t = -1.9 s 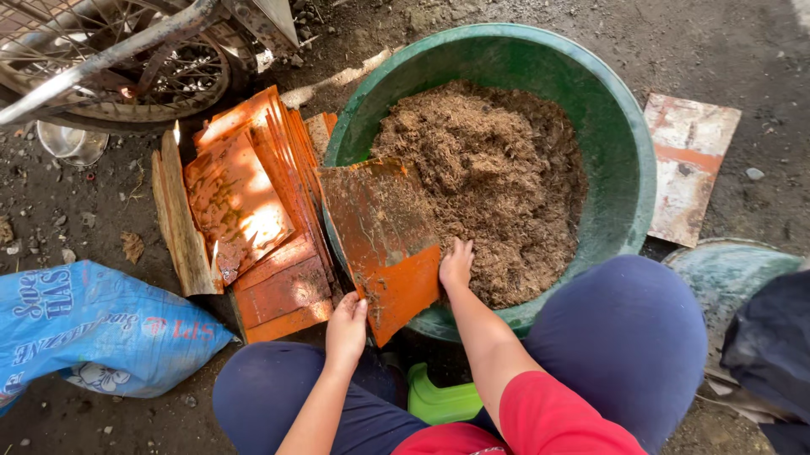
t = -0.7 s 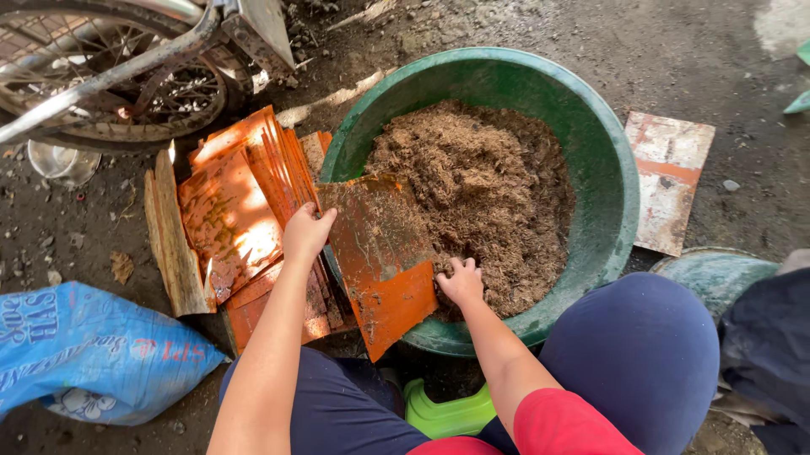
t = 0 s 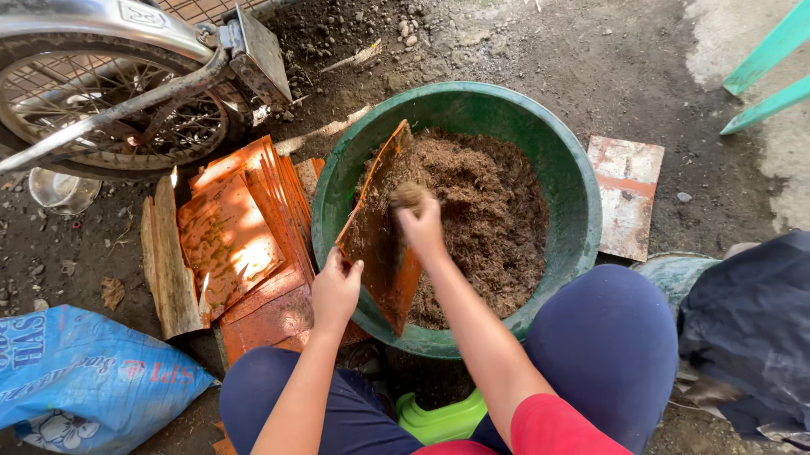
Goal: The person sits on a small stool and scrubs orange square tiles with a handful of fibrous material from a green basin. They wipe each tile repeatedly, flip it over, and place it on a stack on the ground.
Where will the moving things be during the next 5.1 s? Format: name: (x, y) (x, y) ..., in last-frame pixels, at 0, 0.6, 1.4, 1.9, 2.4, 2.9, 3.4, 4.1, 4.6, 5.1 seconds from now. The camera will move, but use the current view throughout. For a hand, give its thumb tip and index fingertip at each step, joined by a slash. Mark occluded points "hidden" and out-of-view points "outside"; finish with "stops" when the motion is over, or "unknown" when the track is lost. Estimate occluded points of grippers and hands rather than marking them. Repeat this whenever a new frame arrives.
orange square tile: (380, 230) (383, 225) (375, 222) (379, 221) (381, 216) (380, 224) (382, 220) (376, 230) (372, 231) (384, 213)
handful of brown fibre: (409, 197) (407, 142) (413, 163) (402, 133) (430, 197) (454, 255) (371, 187) (375, 176) (429, 223) (361, 212)
left hand: (362, 267)/(341, 253) (362, 273)/(344, 258) (352, 266)/(337, 255) (357, 262)/(337, 247) (354, 253)/(334, 236) (357, 254)/(332, 236) (364, 259)/(343, 236) (350, 276)/(334, 272) (347, 275)/(333, 267) (353, 265)/(337, 252)
right hand: (403, 210)/(400, 190) (403, 146)/(410, 131) (410, 163)/(418, 156) (400, 124)/(402, 117) (445, 240)/(452, 212) (447, 264)/(445, 243) (357, 182)/(367, 171) (361, 180)/(373, 167) (423, 218)/(433, 211) (357, 220)/(360, 203)

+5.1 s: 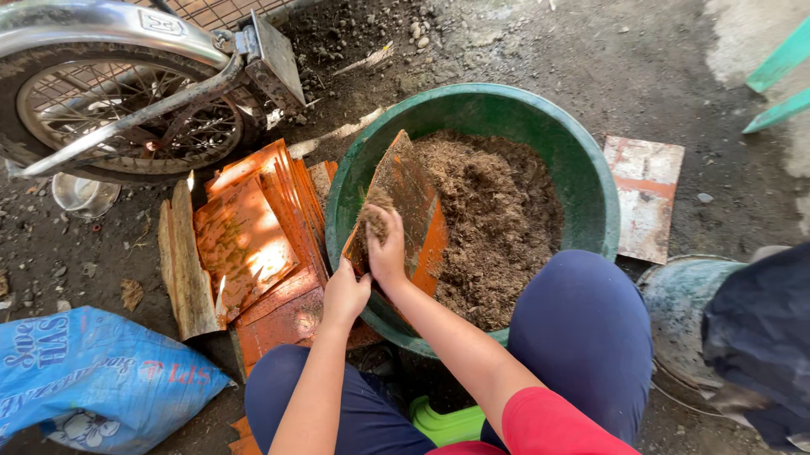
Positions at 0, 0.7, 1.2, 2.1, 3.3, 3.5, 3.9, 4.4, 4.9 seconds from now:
orange square tile: (399, 221) (403, 231) (402, 231) (416, 232) (413, 232) (412, 232) (406, 240) (397, 243) (398, 244)
handful of brown fibre: (376, 221) (376, 224) (408, 259) (440, 267) (449, 245) (457, 261) (469, 288) (416, 244) (436, 252)
left hand: (369, 275)/(351, 261) (348, 257)/(352, 250) (356, 255)/(360, 249) (376, 262)/(376, 250) (375, 245)/(375, 239) (371, 247)/(369, 232) (358, 273)/(356, 256) (350, 276)/(344, 267) (358, 285)/(354, 274)
right hand: (372, 230)/(375, 212) (368, 223)/(381, 210) (402, 266)/(400, 244) (432, 265)/(445, 250) (435, 239)/(434, 249) (459, 283)/(469, 248) (474, 304)/(463, 270) (407, 259)/(413, 233) (426, 247)/(437, 243)

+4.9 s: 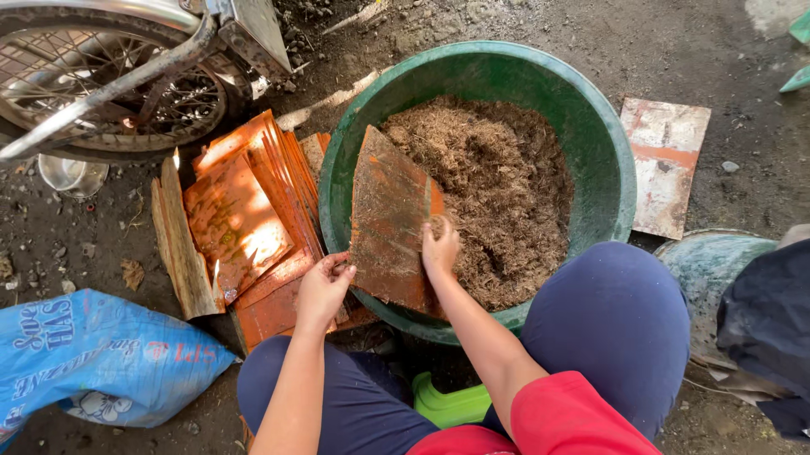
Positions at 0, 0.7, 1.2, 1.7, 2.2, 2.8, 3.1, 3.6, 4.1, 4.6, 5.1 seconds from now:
orange square tile: (394, 224) (398, 225) (396, 224) (399, 228) (403, 227) (409, 222) (415, 214) (407, 183) (418, 166) (458, 205) (463, 197)
handful of brown fibre: (435, 229) (460, 275) (446, 272) (402, 243) (396, 120) (464, 250) (465, 245) (504, 118) (510, 46) (431, 148) (461, 132)
left hand: (353, 268)/(348, 256) (354, 259)/(347, 250) (351, 260)/(343, 250) (355, 270)/(344, 254) (379, 275)/(369, 254) (385, 263)/(371, 245) (385, 286)/(374, 260) (344, 315)/(333, 293) (406, 269)/(394, 259) (378, 218)/(366, 193) (413, 190)/(417, 177)
right hand: (425, 224)/(437, 219) (451, 272)/(465, 265) (434, 263)/(458, 256) (388, 244)/(404, 227) (382, 115)/(397, 104) (452, 237)/(474, 233) (457, 228)/(461, 224) (497, 101)/(503, 91) (476, 50)/(493, 28) (451, 164)/(422, 137) (445, 136)/(451, 115)

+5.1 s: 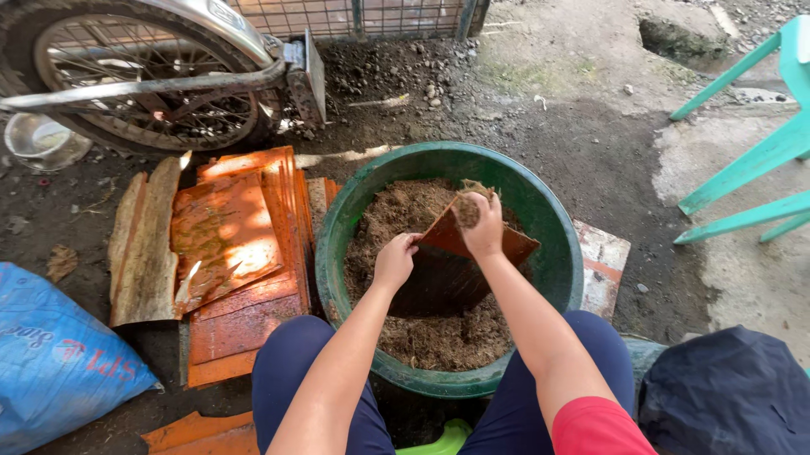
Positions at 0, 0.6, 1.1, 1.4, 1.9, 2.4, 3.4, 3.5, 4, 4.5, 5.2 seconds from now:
orange square tile: (456, 262) (442, 271) (434, 270) (431, 275) (441, 269) (438, 259) (414, 261) (412, 260) (430, 254) (372, 249) (351, 303)
handful of brown fibre: (468, 209) (504, 218) (469, 219) (501, 233) (541, 215) (435, 201) (431, 217) (458, 219) (529, 233) (460, 273) (435, 324)
left hand: (412, 247)/(418, 237) (419, 265)/(423, 251) (385, 268)/(388, 256) (378, 272)/(382, 261) (369, 272)/(372, 262) (398, 283)/(385, 267) (365, 241)/(365, 232) (363, 240)/(363, 231) (374, 234)/(378, 224) (360, 268)/(371, 268) (331, 312)/(319, 301)
right hand: (454, 208)/(464, 193) (502, 197)/(511, 202) (459, 205)/(474, 202) (491, 227)/(506, 220) (538, 204)/(538, 202) (424, 195)/(439, 194) (415, 210)/(419, 213) (446, 205)/(447, 211) (540, 211)/(522, 223) (446, 276)/(452, 269) (434, 335)/(428, 311)

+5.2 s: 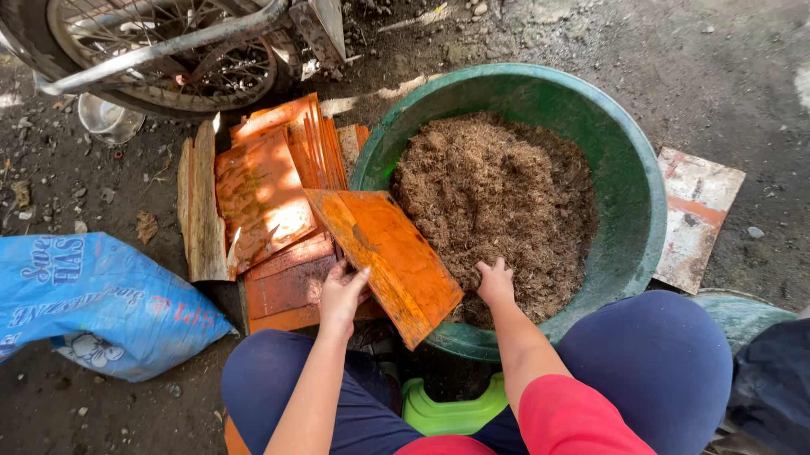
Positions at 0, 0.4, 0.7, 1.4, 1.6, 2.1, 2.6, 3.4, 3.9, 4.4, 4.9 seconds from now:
orange square tile: (385, 262) (398, 258) (421, 256) (409, 257) (407, 260) (410, 257) (415, 254) (412, 249) (404, 252) (367, 237) (340, 269)
handful of brown fibre: (482, 274) (448, 212) (398, 213) (400, 203) (422, 167) (451, 202) (397, 180) (407, 254) (462, 283) (434, 256) (385, 259)
left hand: (363, 272)/(353, 260) (372, 272)/(358, 251) (398, 268)/(384, 248) (381, 269)/(367, 248) (384, 271)/(372, 248) (383, 265)/(379, 251) (393, 261)/(387, 245) (379, 257)/(377, 247) (382, 266)/(382, 252) (345, 245)/(338, 232) (314, 267)/(304, 253)
right hand: (482, 286)/(475, 260) (439, 232)/(446, 197) (380, 217)/(388, 204) (387, 207)/(391, 191) (414, 163)/(412, 159) (442, 191)/(447, 195) (384, 183)/(383, 173) (396, 258)/(402, 247) (451, 276)/(465, 275) (423, 248)/(443, 240) (373, 257)/(379, 243)

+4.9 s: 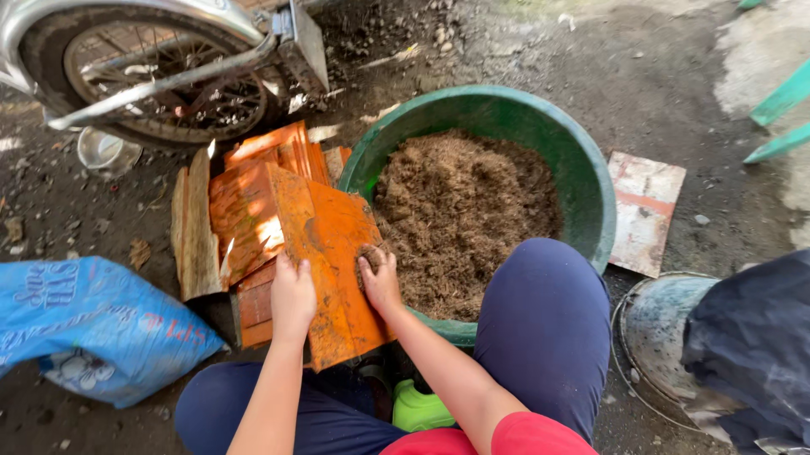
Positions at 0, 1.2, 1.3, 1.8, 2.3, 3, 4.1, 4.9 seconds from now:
orange square tile: (329, 263) (330, 288) (331, 285) (287, 251) (292, 247) (292, 201) (312, 252) (335, 296)
handful of brown fibre: (371, 259) (341, 244) (353, 243) (446, 307) (437, 288) (424, 262) (392, 220) (316, 239)
green basin of fibre: (475, 215) (475, 215) (475, 215) (475, 215) (475, 210) (460, 179) stops
left hand: (305, 260)/(296, 250) (290, 279)/(281, 272) (289, 277)/(279, 268) (249, 258)/(239, 242) (252, 254)/(245, 244) (253, 202)/(241, 193) (269, 255)/(259, 245) (280, 293)/(278, 287)
right hand: (360, 257)/(365, 246) (336, 246)/(340, 234) (344, 243)/(351, 229) (438, 303)/(449, 301) (468, 351)/(462, 329) (408, 266)/(421, 262) (388, 226)/(397, 209) (313, 253)/(316, 232)

